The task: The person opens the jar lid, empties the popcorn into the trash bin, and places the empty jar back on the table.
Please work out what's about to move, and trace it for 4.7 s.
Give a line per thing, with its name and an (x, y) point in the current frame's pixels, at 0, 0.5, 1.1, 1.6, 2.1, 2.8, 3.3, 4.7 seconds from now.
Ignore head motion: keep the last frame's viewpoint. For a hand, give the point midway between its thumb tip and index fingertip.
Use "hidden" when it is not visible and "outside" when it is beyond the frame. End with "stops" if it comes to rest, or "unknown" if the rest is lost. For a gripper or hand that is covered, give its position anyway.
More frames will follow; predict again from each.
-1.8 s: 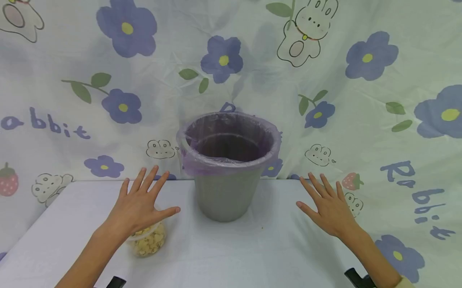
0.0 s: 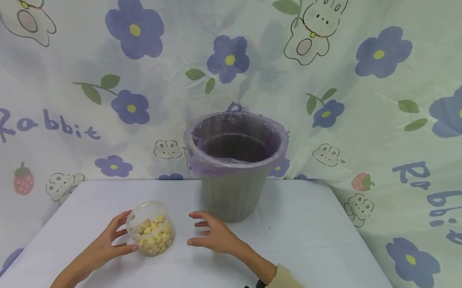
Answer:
clear plastic jar: (152, 230) (152, 230) (153, 231) (167, 227) (193, 227) (234, 224) (249, 224) (255, 216)
clear round jar lid: (147, 218) (148, 219) (150, 220) (166, 214) (191, 213) (235, 212) (250, 213) (256, 210)
yellow popcorn: (154, 236) (155, 235) (156, 236) (170, 231) (193, 230) (233, 225) (249, 227) (254, 221)
left hand: (124, 229) (129, 230) (135, 228) (150, 224) (175, 224) (215, 222) (230, 222) (244, 210)
right hand: (180, 229) (161, 229) (158, 226) (172, 222) (196, 221) (231, 221) (242, 222) (246, 219)

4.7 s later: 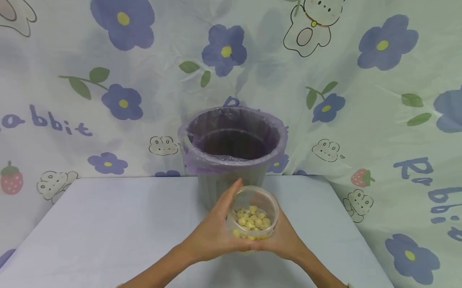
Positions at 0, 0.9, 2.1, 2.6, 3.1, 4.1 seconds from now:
yellow popcorn: (251, 222) (255, 221) (252, 221) (253, 231) (253, 225) (254, 216)

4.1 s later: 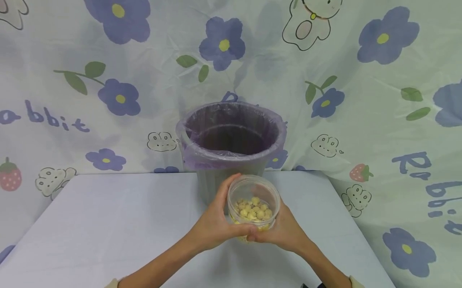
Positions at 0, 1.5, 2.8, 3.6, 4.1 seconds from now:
clear plastic jar: (253, 210) (283, 205) (304, 184) (308, 155) (312, 143)
clear round jar lid: (254, 199) (191, 240) (185, 245) stops
yellow popcorn: (253, 212) (281, 210) (302, 189) (307, 161) (312, 149)
left hand: (241, 201) (181, 235) (165, 183) (185, 130) (191, 120)
right hand: (244, 212) (276, 204) (297, 181) (303, 151) (307, 139)

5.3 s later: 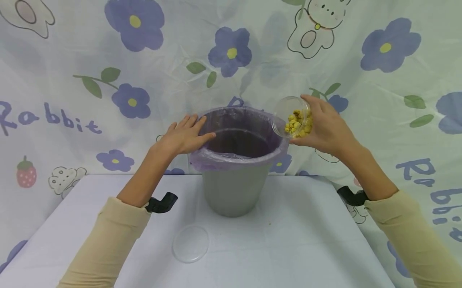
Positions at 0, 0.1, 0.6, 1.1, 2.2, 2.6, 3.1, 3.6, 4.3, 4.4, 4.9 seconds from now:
clear plastic jar: (295, 118) (291, 118) (284, 117) (280, 113) (283, 106) (282, 106) (284, 108) (289, 107) (287, 109) (289, 108) (302, 105)
yellow popcorn: (298, 123) (295, 123) (284, 122) (272, 122) (269, 130) (261, 146) hidden hidden hidden hidden hidden
right hand: (290, 120) (287, 119) (278, 116) (274, 113) (271, 108) (271, 109) (273, 109) (279, 110) (281, 110) (282, 108) (297, 98)

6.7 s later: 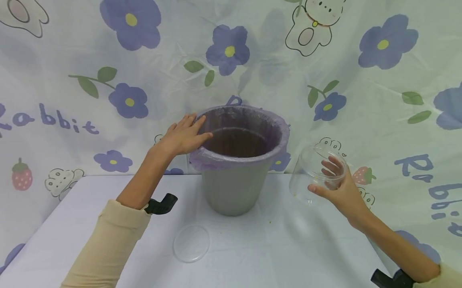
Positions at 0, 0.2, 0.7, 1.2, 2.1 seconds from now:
clear plastic jar: (315, 174) (315, 181) (303, 203) (291, 220) (293, 223)
right hand: (315, 171) (313, 177) (299, 200) (287, 215) (292, 221)

